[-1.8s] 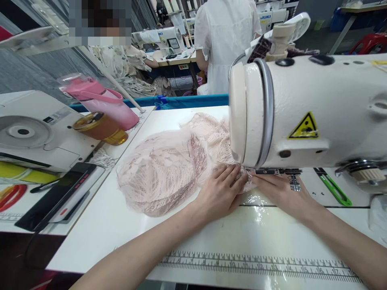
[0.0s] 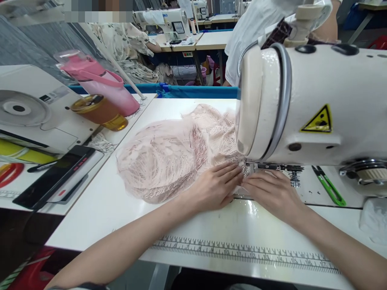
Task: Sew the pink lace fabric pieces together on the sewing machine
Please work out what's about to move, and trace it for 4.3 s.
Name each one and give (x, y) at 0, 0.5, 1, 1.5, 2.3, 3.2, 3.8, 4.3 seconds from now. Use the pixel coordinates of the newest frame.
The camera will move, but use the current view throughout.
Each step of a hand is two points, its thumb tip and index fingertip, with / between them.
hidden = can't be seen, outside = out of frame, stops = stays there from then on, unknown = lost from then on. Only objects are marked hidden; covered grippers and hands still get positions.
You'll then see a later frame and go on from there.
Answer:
left hand: (236, 191)/(244, 176) (236, 190)/(243, 174) (239, 191)/(245, 173) (241, 193)/(248, 174) (239, 188)/(243, 181) (241, 198)/(244, 192) (237, 198)/(248, 179) (236, 197)/(247, 177)
right hand: (255, 186)/(244, 187) (253, 185)/(243, 186) (258, 185)/(246, 183) (262, 177)/(254, 177) (264, 183)/(249, 178) (253, 199)/(246, 201) (250, 198)/(242, 198) (251, 196)/(243, 198)

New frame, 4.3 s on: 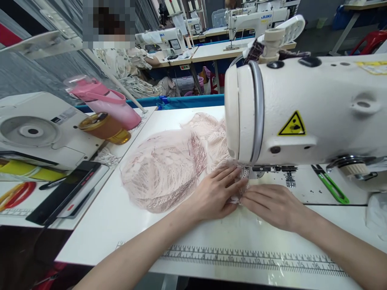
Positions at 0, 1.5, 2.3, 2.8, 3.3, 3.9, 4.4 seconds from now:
left hand: (237, 201)/(247, 181) (240, 194)/(247, 185) (239, 190)/(245, 179) (242, 192)/(248, 178) stops
right hand: (251, 199)/(244, 202) (258, 189)/(248, 191) (260, 184)/(247, 183) unknown

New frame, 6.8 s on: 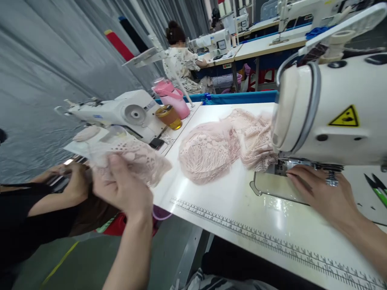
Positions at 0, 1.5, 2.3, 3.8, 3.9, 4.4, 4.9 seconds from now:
pink lace fabric piece: (129, 160) (261, 192) (261, 191) (267, 178) (267, 177) (264, 174) (266, 173)
left hand: (124, 156)/(124, 155) (276, 186)/(282, 170) (279, 185)/(285, 171) (270, 186)/(269, 191) (270, 187)/(270, 191) (267, 190)/(269, 188) (273, 195)/(275, 186)
right hand: (295, 176)/(293, 173) (296, 176)/(284, 168) (299, 180)/(287, 174) (290, 197)/(280, 195) (290, 196)/(280, 194) (288, 195)/(277, 192) (291, 188)/(282, 187)

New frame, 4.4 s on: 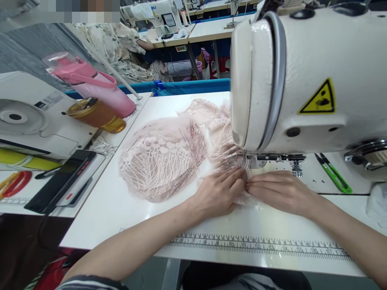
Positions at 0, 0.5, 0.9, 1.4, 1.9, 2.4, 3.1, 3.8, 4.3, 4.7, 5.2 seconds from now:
pink lace fabric piece: (235, 174) (236, 173) (237, 171) (235, 169) (235, 167) (234, 165) (235, 163) (234, 163) (233, 161) stops
left hand: (239, 192)/(241, 188) (246, 195)/(247, 184) (247, 190)/(250, 177) (243, 188)/(246, 181) (235, 179)/(241, 177) (237, 181)/(245, 167) (245, 182)/(249, 166) (239, 178)/(242, 177) (238, 179)/(247, 169) (239, 181)/(248, 169) (244, 182)/(250, 168)
right hand: (259, 191)/(250, 191) (262, 185)/(253, 186) (262, 181)/(255, 179) (259, 184)/(248, 185) (258, 179)/(246, 178) (261, 176)/(249, 173) (263, 173)/(252, 166) (261, 176)/(249, 173) (259, 177)/(248, 177) (259, 178)/(248, 179) (262, 174)/(252, 174)

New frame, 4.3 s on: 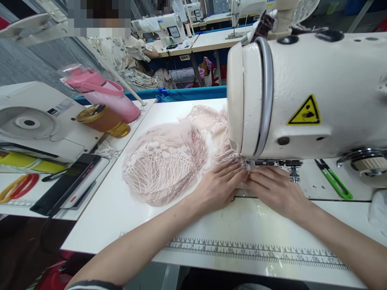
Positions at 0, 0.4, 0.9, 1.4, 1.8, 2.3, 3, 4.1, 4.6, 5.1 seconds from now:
pink lace fabric piece: (233, 166) (233, 166) (232, 165) (233, 164) (233, 162) (232, 162) (232, 161) (232, 158) stops
left hand: (237, 184)/(247, 174) (238, 186)/(248, 174) (244, 187)/(249, 173) (244, 187)/(251, 173) (245, 186)/(250, 173) (237, 184)/(242, 181) (240, 183)/(246, 174) (239, 186)/(248, 173) stops

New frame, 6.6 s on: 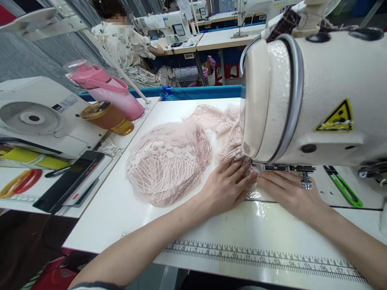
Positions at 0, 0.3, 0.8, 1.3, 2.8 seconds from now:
left hand: (249, 187)/(255, 174) (249, 185)/(256, 173) (244, 186)/(253, 177) (244, 183)/(251, 173) (247, 184)/(249, 168)
right hand: (277, 182)/(260, 181) (273, 179)/(260, 177) (258, 191)/(253, 180) (258, 188)/(253, 176) (267, 183)/(255, 172)

